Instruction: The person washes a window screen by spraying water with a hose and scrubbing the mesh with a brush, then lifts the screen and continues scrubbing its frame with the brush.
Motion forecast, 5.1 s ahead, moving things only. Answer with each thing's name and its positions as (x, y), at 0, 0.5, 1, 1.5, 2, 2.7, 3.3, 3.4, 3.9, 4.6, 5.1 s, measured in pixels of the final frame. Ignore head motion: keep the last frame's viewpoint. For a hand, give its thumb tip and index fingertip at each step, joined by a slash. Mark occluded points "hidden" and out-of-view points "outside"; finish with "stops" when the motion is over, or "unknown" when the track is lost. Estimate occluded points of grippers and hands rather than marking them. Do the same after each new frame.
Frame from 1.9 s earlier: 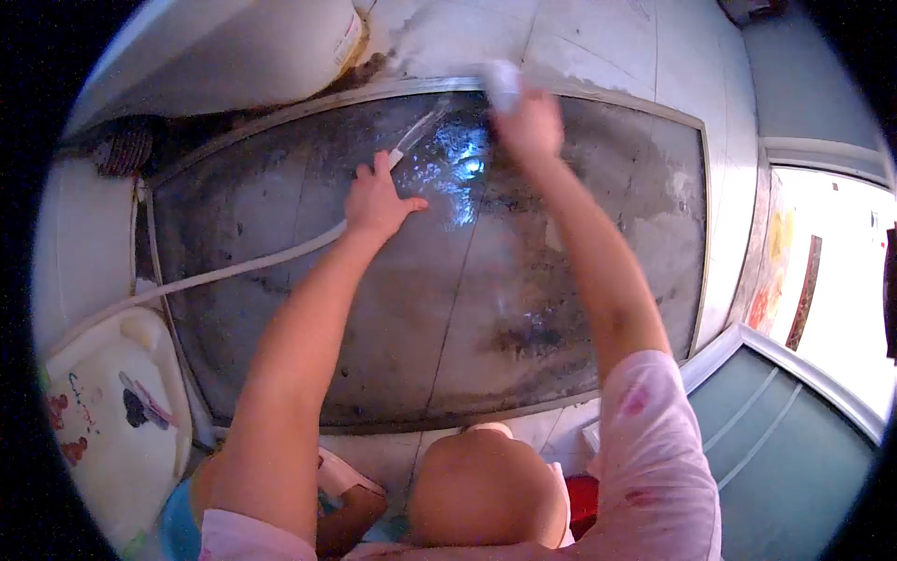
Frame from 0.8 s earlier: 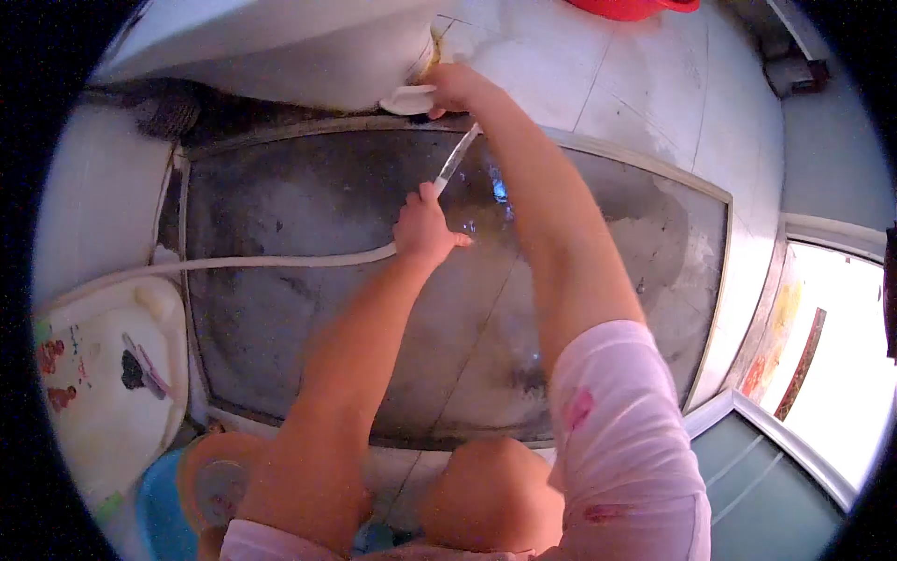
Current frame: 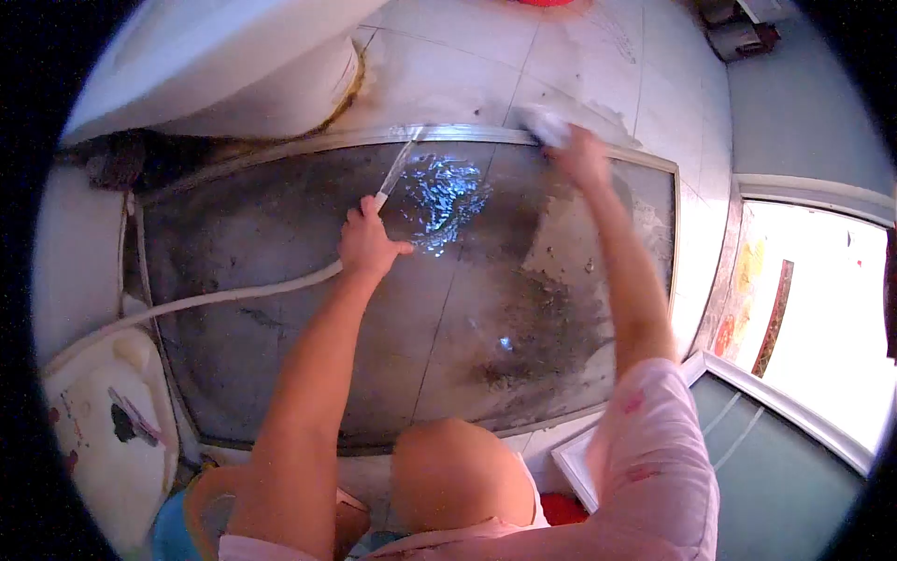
white water hose: (245, 292) (242, 307) (294, 401) (306, 406) (313, 455) (311, 467) (321, 469) (323, 462) (328, 461) (264, 449) (275, 446)
white scrub brush with blue bristles: (547, 129) (428, 184) (535, 285) (607, 260) (550, 287) (560, 353) (479, 388) (545, 374) (480, 408) (382, 450) (477, 432)
left hand: (406, 247)/(372, 203) (400, 246)/(366, 199) (433, 395)/(424, 373) (442, 409)/(432, 394) (447, 430)/(440, 418) (443, 453)/(434, 444) (455, 463)/(452, 451) (455, 464)/(453, 454) (450, 468)/(446, 454) (380, 475)/(369, 471) (395, 476)/(385, 469)
right hand: (548, 154)/(567, 131) (442, 209)/(463, 180) (519, 303)/(557, 286) (585, 268)/(611, 262) (536, 309)/(560, 289) (546, 371)/(571, 355) (484, 411)/(498, 387) (545, 395)/(561, 371) (432, 444)/(424, 430) (398, 453)/(389, 438) (490, 445)/(485, 417)

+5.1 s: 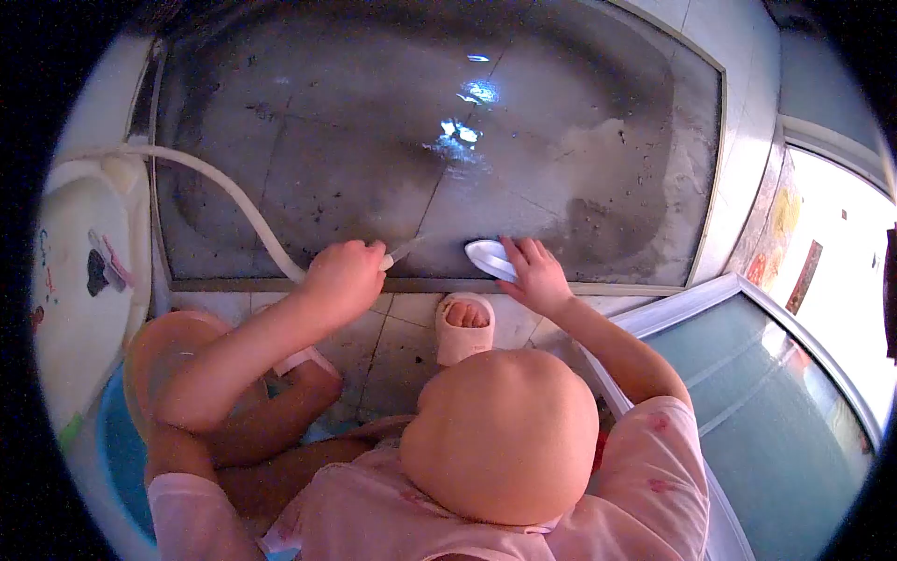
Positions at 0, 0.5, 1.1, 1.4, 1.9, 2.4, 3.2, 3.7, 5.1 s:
white water hose: (241, 198) (206, 206) (203, 195) (192, 171) (133, 201) (144, 210) (147, 215) (208, 126) (397, 13)
white scrub brush with blue bristles: (493, 259) (352, 260) (474, 58) (274, 134) (255, 163) (245, 98) (244, 118) (536, 151) (656, 72)
left hand: (380, 276)/(370, 265) (319, 275)/(314, 258) (341, 215)/(331, 203) (302, 200)/(294, 191) (189, 274)/(185, 269) (195, 232)/(191, 229) (217, 242)/(212, 229) (372, 147)/(369, 124) (553, 106)/(567, 31)
right hand: (506, 283)/(507, 238) (377, 272)/(356, 244) (465, 76)/(493, 46) (296, 143)/(279, 114) (271, 186)/(264, 142) (243, 124)/(259, 83) (250, 142)/(256, 96) (521, 179)/(563, 151) (642, 82)/(670, 81)

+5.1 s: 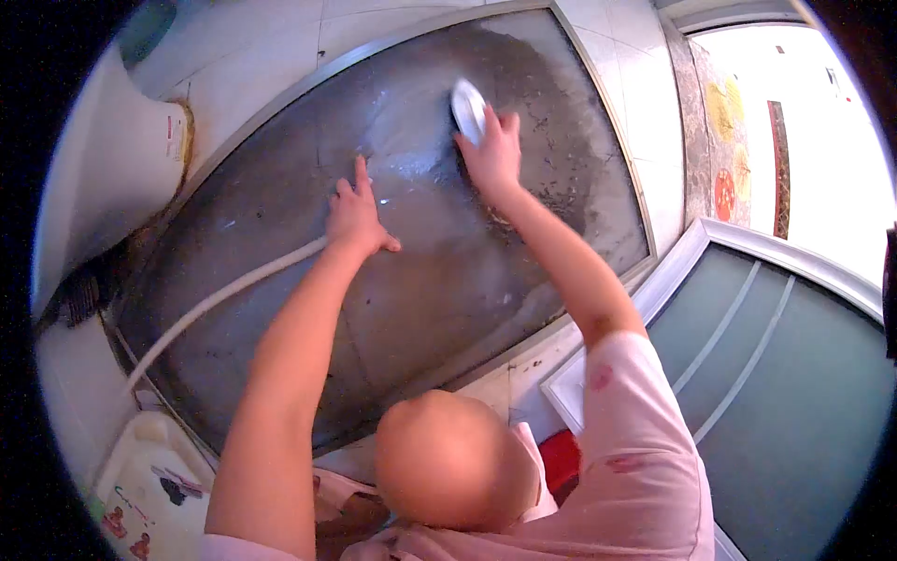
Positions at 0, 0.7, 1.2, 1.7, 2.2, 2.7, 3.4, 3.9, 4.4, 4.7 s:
white water hose: (224, 292) (226, 295) (227, 303) (221, 309) (291, 415) (293, 420) (280, 412) (257, 409) (231, 397) (232, 400)
white scrub brush with blue bristles: (468, 112) (530, 54) (523, 173) (519, 169) (592, 237) (619, 259) (535, 292) (483, 315) stops
left hand: (391, 241)/(354, 157) (391, 235)/(364, 148) (394, 231)/(362, 147) (394, 232)/(359, 160) (425, 378)/(421, 351) (437, 405)/(434, 388) (430, 403)/(428, 389) (372, 410)/(367, 398) (328, 411)/(328, 398) (391, 488)/(393, 484)
right hand: (459, 139)/(490, 108) (508, 67)/(542, 62) (507, 197)/(545, 173) (504, 192)/(542, 166) (572, 246)/(606, 242) (593, 265)/(618, 268) (514, 308)/(554, 296) (470, 331)/(503, 306) (463, 327)/(498, 302) (461, 329)/(496, 304)

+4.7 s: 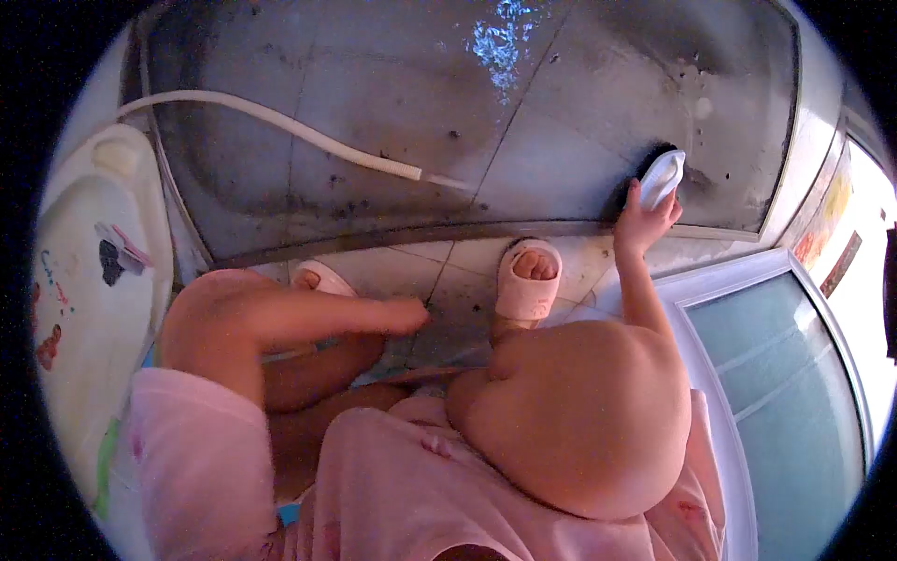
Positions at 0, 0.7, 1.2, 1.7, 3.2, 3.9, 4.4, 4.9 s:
white water hose: (280, 122) (280, 122) (280, 122) (280, 122) (230, 284) (254, 201) (253, 208) (239, 210)
white scrub brush with blue bristles: (660, 180) (661, 177) (661, 179) (658, 175) (396, 265) (533, 235) (584, 240) (595, 242)
left hand: (401, 331)/(403, 327) (422, 401)/(426, 394) (423, 412)/(429, 402) (438, 338)/(446, 319) (357, 306)/(342, 295) (374, 241)/(375, 230) (370, 244)/(371, 236) (374, 259)/(374, 250)
right hand: (633, 180)/(676, 181) (630, 180)/(669, 180) (632, 179)/(673, 179) (631, 183)/(679, 181) (421, 267)/(400, 247) (545, 259)/(554, 220) (586, 256)/(576, 240) (595, 257)/(589, 239)

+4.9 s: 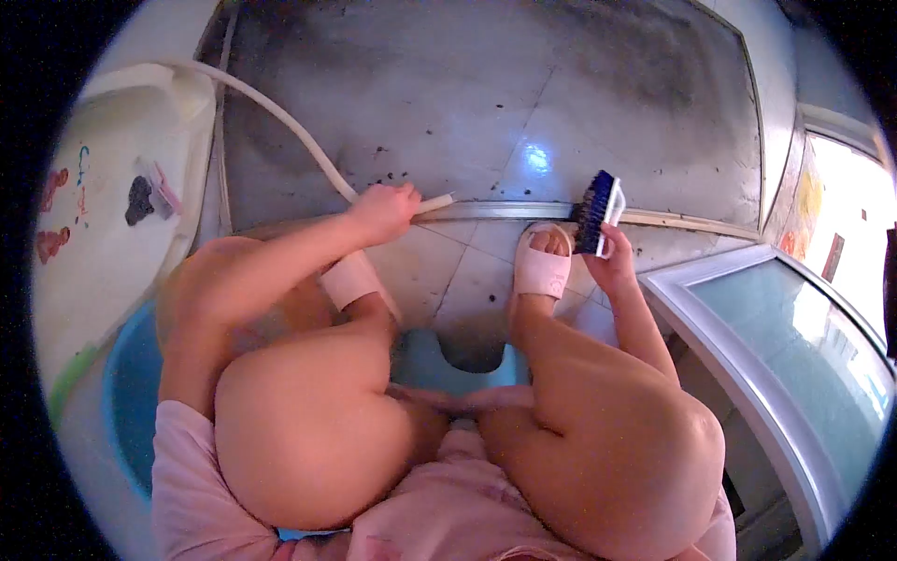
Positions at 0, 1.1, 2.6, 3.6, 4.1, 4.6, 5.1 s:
metal-framed window screen: (484, 87) (427, 76) (514, 63) (494, 57) (492, 56) (488, 58) (494, 52)
white water hose: (301, 133) (155, 148) (283, 95) (289, 99) (293, 100) (294, 84) (287, 93)
white scrub brush with blue bristles: (600, 215) (604, 130) (561, 186) (530, 196) (580, 193) (598, 191) (605, 192)
left hand: (405, 216)/(406, 208) (281, 138)/(279, 133) (416, 197)/(443, 164) (457, 182)/(448, 171) (467, 179)/(459, 169) stops
right hand: (602, 225)/(594, 216) (600, 119)/(599, 129) (540, 193)/(569, 185) (517, 178)/(543, 204) (568, 175)/(586, 204) (589, 175)/(600, 197) (595, 174)/(604, 198)

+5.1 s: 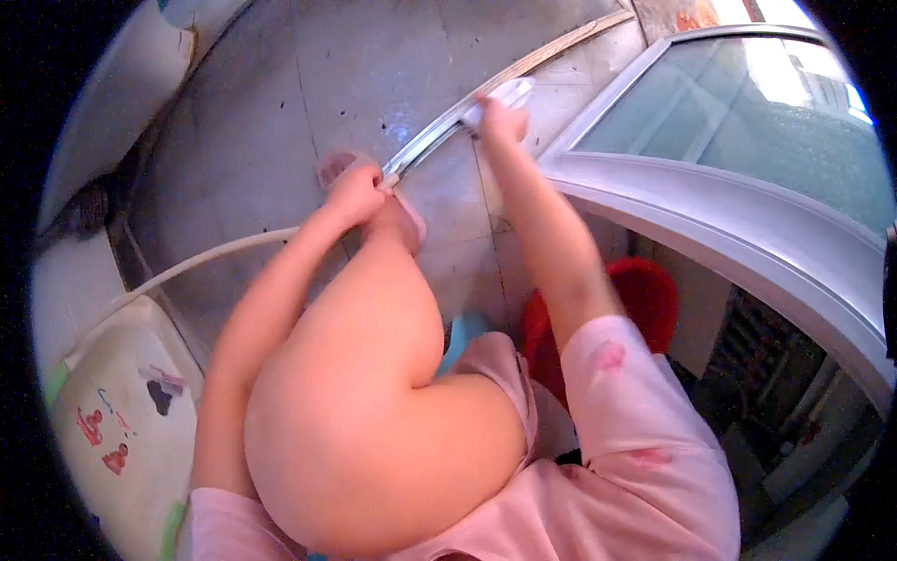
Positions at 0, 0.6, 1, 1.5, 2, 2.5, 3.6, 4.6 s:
metal-framed window screen: (329, 91) (339, 70) (342, 67) (358, 54) (350, 58) (342, 66) (298, 102) (258, 155)
white water hose: (224, 248) (234, 225) (244, 226) (198, 228) (236, 199) (230, 215) (172, 279) (186, 298)
white scrub brush with blue bristles: (499, 102) (530, 82) (517, 99) (532, 86) (491, 115) (469, 138) (323, 126) (424, 128)
left hand: (388, 191)/(377, 188) (431, 146)/(418, 138) (441, 139)/(425, 135) (458, 142)/(442, 136) (451, 131)/(435, 130) (446, 129)/(432, 129) (283, 221)/(273, 232) (269, 307)/(260, 296)
right hand: (477, 98)/(504, 107) (508, 81)/(544, 96) (497, 98)/(536, 103) (515, 83)/(551, 91) (479, 114)/(518, 116) (454, 141)/(495, 133) (339, 146)/(339, 116) (438, 129)/(427, 134)

